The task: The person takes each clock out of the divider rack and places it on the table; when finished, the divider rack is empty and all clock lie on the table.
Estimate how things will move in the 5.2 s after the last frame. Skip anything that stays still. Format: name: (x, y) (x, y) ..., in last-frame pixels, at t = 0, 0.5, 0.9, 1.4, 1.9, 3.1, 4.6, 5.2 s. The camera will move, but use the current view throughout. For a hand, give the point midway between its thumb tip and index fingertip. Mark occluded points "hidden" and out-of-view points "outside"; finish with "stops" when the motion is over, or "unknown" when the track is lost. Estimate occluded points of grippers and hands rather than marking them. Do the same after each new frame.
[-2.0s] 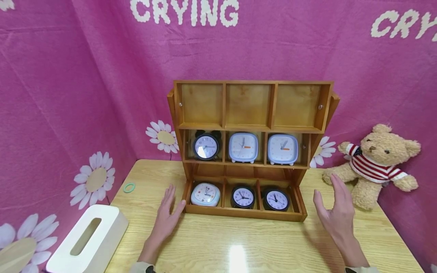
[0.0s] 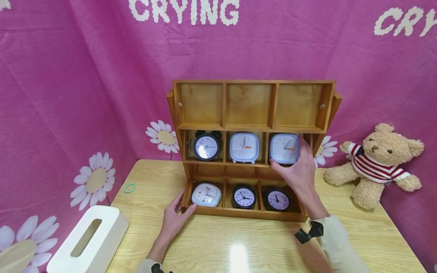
blue square alarm clock: (285, 149) (289, 152) (307, 165) (334, 179) (328, 185) (316, 183) stops
right hand: (284, 148) (290, 151) (307, 162) (331, 176) (328, 183) (315, 183) (326, 172) (324, 168)

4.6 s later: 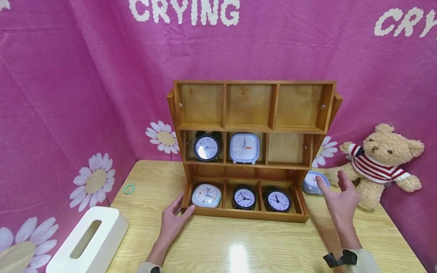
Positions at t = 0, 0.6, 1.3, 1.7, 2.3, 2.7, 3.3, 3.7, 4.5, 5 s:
blue square alarm clock: (244, 148) (244, 148) (244, 148) (244, 148) (244, 148) (244, 148) (242, 148) (243, 148) (251, 155) (267, 165)
right hand: (326, 172) (325, 168) (301, 166) (274, 162) (251, 153) (248, 149) (243, 147) (244, 148) (254, 154) (268, 163)

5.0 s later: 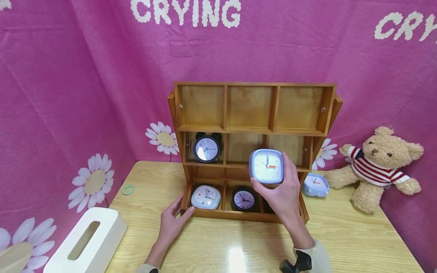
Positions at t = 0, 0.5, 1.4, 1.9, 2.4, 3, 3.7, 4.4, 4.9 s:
blue square alarm clock: (267, 167) (288, 179) (331, 201) (330, 209) stops
right hand: (268, 165) (289, 177) (330, 197) (331, 204) (331, 209) (335, 208) (335, 205) (326, 195) (292, 184)

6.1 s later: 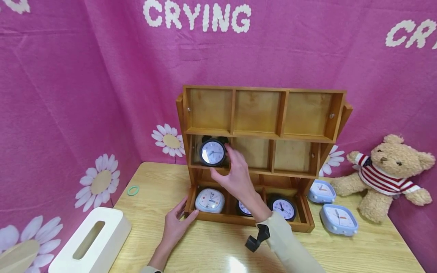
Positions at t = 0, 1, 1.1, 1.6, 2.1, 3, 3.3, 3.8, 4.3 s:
black twin-bell alarm clock: (213, 152) (212, 152) (212, 152) (213, 155) (221, 164) (270, 194) (294, 201) (334, 214) (364, 222)
right hand: (221, 156) (214, 151) (214, 151) (215, 153) (223, 164) (272, 191) (294, 198) (333, 211) (362, 219)

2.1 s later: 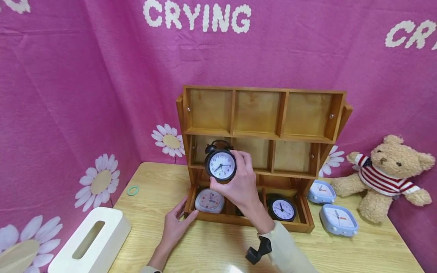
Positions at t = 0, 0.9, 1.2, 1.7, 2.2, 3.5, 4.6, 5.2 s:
black twin-bell alarm clock: (221, 165) (270, 194) (294, 202) (334, 214) (364, 222) (381, 245) stops
right hand: (222, 164) (271, 191) (294, 198) (333, 211) (362, 220) (378, 239) (380, 229) (345, 215)

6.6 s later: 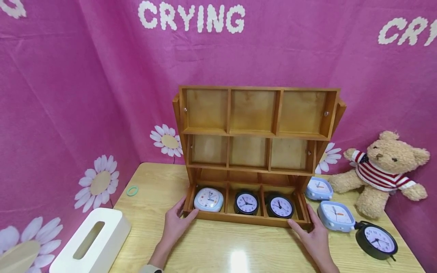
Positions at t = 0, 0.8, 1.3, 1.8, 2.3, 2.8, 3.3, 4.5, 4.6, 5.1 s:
pale blue oval clock: (208, 200) (210, 200) (212, 199) (212, 199) (213, 197) (213, 198) (212, 193) (167, 191) (169, 188) (175, 177)
left hand: (195, 199) (212, 198) (217, 199) (218, 199) (218, 198) (218, 197) (218, 193) (173, 188) (174, 187) (180, 176)

